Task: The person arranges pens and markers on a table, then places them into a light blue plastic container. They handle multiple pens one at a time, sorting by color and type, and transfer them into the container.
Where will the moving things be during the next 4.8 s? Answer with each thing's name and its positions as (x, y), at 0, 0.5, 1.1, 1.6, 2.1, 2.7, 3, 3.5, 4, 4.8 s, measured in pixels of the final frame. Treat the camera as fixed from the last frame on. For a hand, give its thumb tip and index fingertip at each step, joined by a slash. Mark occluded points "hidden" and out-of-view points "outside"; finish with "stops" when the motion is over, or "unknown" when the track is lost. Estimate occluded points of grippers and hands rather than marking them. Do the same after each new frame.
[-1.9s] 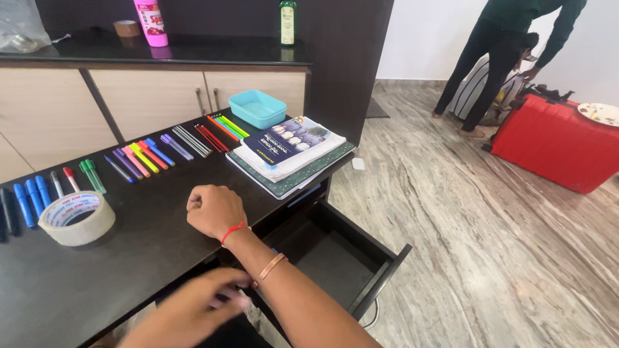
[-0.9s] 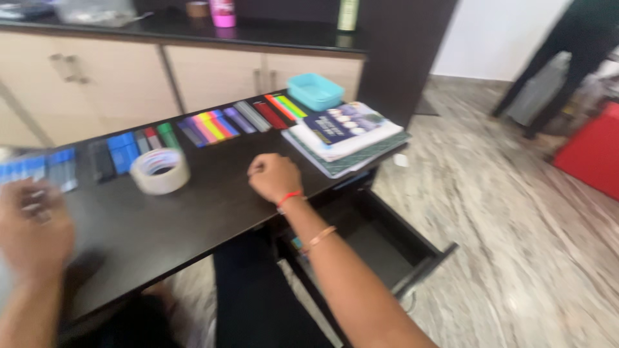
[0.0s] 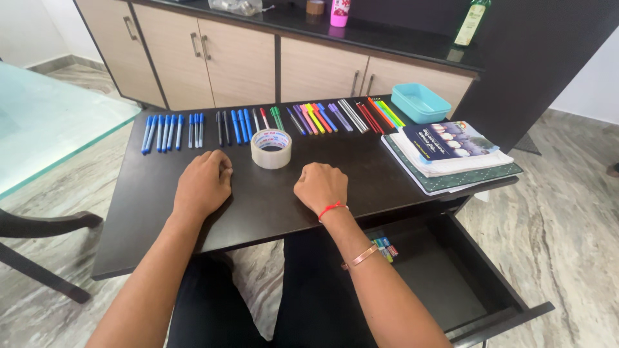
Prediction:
roll of clear tape: (271, 149) (271, 149) (271, 149) (271, 149) (271, 149) (271, 149) (271, 149) (257, 126) (251, 114) (380, 106)
left hand: (228, 171)/(227, 166) (231, 167)/(230, 161) (263, 123)/(261, 119) (284, 111)/(284, 110) (282, 116)/(282, 113) (233, 111)/(226, 110) (240, 117)/(231, 114) (250, 143)/(247, 123) (252, 134)/(242, 119) (253, 134)/(244, 125)
right hand: (307, 180)/(305, 182) (304, 183)/(302, 186) (327, 168)/(322, 169) (351, 157)/(345, 161) (345, 168)/(338, 170) (282, 133)/(272, 134) (285, 135)/(276, 136) (286, 122)/(277, 115) (262, 118)/(268, 99) (365, 116)/(397, 99)

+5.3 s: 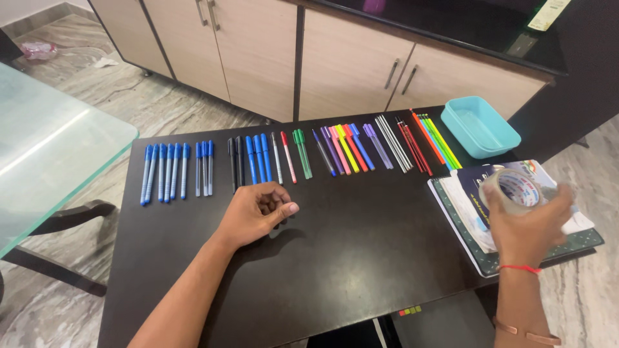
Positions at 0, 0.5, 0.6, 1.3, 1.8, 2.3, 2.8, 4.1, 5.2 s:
light blue plastic container: (480, 127) (479, 120) (477, 117) (394, 221) (394, 215) stops
blue capped pen with striped barrel: (146, 174) (146, 174) (146, 174) (146, 174) (146, 174) (146, 174) (146, 174) (147, 163) (136, 155)
left hand: (297, 208)/(288, 207) (280, 188)/(275, 199) (279, 188)/(273, 199) (277, 187)/(271, 202) (284, 193)/(279, 204) (256, 168)/(250, 176) (144, 143)/(129, 143) (145, 169)/(140, 174) (139, 164)/(137, 163)
right hand: (486, 192)/(549, 185) (470, 141)/(479, 132) (471, 135)/(480, 128) (381, 245)/(388, 231) (360, 244)/(373, 231) (263, 186)/(260, 184) (206, 205)/(205, 203) (213, 203)/(212, 202) (377, 209)/(379, 196)

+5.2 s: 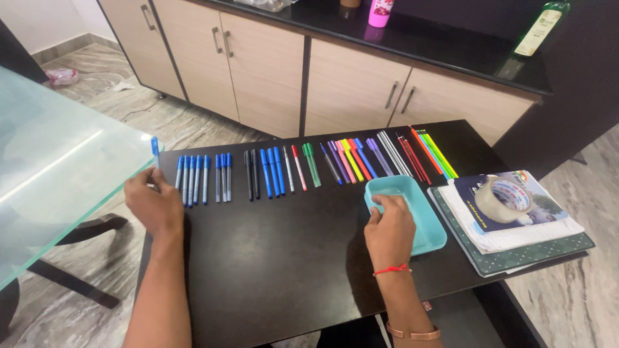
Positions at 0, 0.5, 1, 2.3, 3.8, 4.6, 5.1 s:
blue capped pen with striped barrel: (157, 162) (274, 165) (279, 166) (294, 213) (395, 196) (398, 209) (398, 209)
left hand: (157, 171)/(155, 171) (266, 178)/(264, 170) (269, 181)/(267, 171) (174, 171)/(168, 169) (177, 175)/(172, 176) (176, 172)/(172, 174) (172, 174)/(165, 170)
right hand: (373, 208)/(375, 196) (273, 175)/(273, 167) (282, 172)/(278, 174) (300, 197)/(305, 189) (408, 198)/(403, 194) (418, 199)/(410, 186) (317, 194)/(315, 188)

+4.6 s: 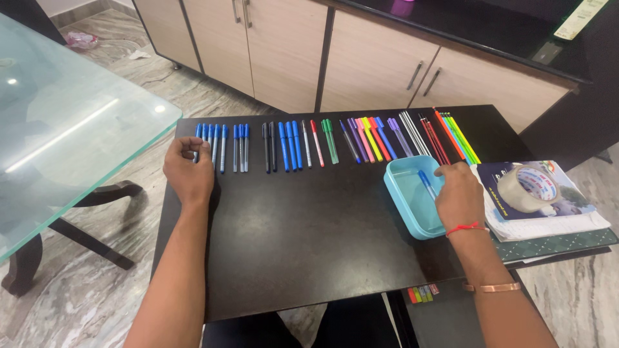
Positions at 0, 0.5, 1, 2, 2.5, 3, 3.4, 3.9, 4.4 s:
blue capped pen with striped barrel: (197, 138) (197, 138) (197, 138) (172, 138) (293, 143) (302, 143) (313, 130) (401, 116) (430, 153)
left hand: (204, 143)/(200, 145) (200, 145)/(194, 140) (194, 146)/(182, 143) (173, 151)/(168, 145) (281, 156)/(280, 147) (271, 134)/(264, 135) (300, 131)/(295, 133) (309, 135)/(303, 138) (307, 133)/(301, 138)
right hand: (446, 187)/(438, 174) (345, 174)/(343, 168) (255, 183)/(259, 184) (256, 179)/(259, 181) (289, 144)/(297, 137) (301, 134)/(306, 133) (302, 129)/(310, 115) (399, 112)/(415, 111) (431, 159)/(439, 150)

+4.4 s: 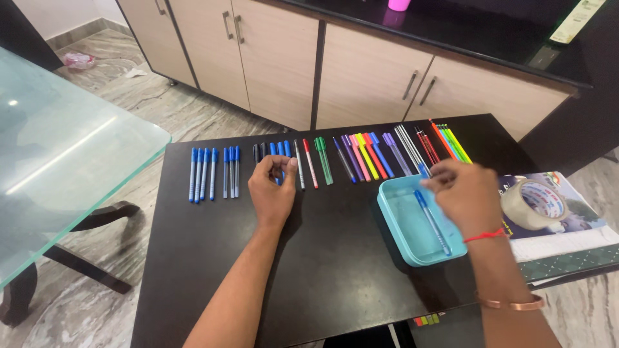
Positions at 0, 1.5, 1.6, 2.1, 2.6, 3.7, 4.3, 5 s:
blue capped pen with striped barrel: (425, 174) (429, 215) stops
blue capped pen with striped barrel: (192, 175) (192, 175) (192, 175) (192, 175) (192, 175) (175, 152) (278, 157) (317, 165)
left hand: (295, 158)/(289, 163) (269, 152)/(258, 152) (270, 152)/(261, 152) (240, 146)/(236, 148) (195, 162)/(184, 159) (177, 161)/(175, 153) (275, 160)/(272, 144) (271, 148)/(260, 143)
right hand: (425, 180)/(434, 170) (278, 160)/(275, 161) (278, 159)/(276, 161) (275, 159)/(269, 166) (263, 165)/(258, 170) (258, 169)/(253, 175) (283, 154)/(287, 146) (324, 146)/(320, 142)

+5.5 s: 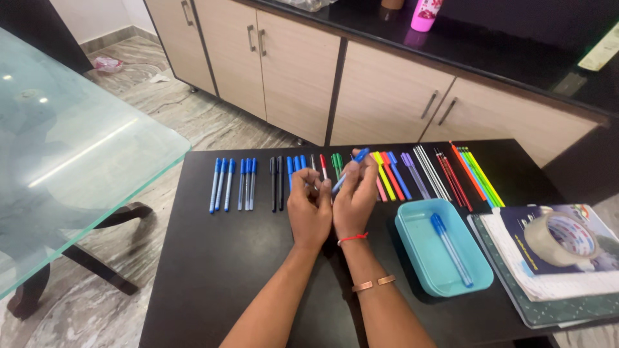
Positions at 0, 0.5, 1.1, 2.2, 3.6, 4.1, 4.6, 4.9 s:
blue capped pen with striped barrel: (346, 174) (467, 191) (439, 225) (449, 245) stops
blue capped pen with striped barrel: (215, 186) (215, 186) (215, 186) (215, 186) (215, 186) (191, 171) (180, 156) (222, 159)
left hand: (328, 180)/(317, 176) (334, 184)/(324, 180) (334, 184)/(325, 182) (322, 179)/(312, 172) (199, 176)/(194, 168) (194, 177)/(187, 168) (185, 165)/(179, 157) (225, 158)/(222, 152)
right hand: (354, 161)/(356, 150) (463, 179)/(476, 168) (431, 240)/(433, 232) (325, 151)/(322, 159) (303, 166)/(297, 177) (301, 167)/(296, 177) (300, 168)/(295, 177) (294, 170)/(290, 178)

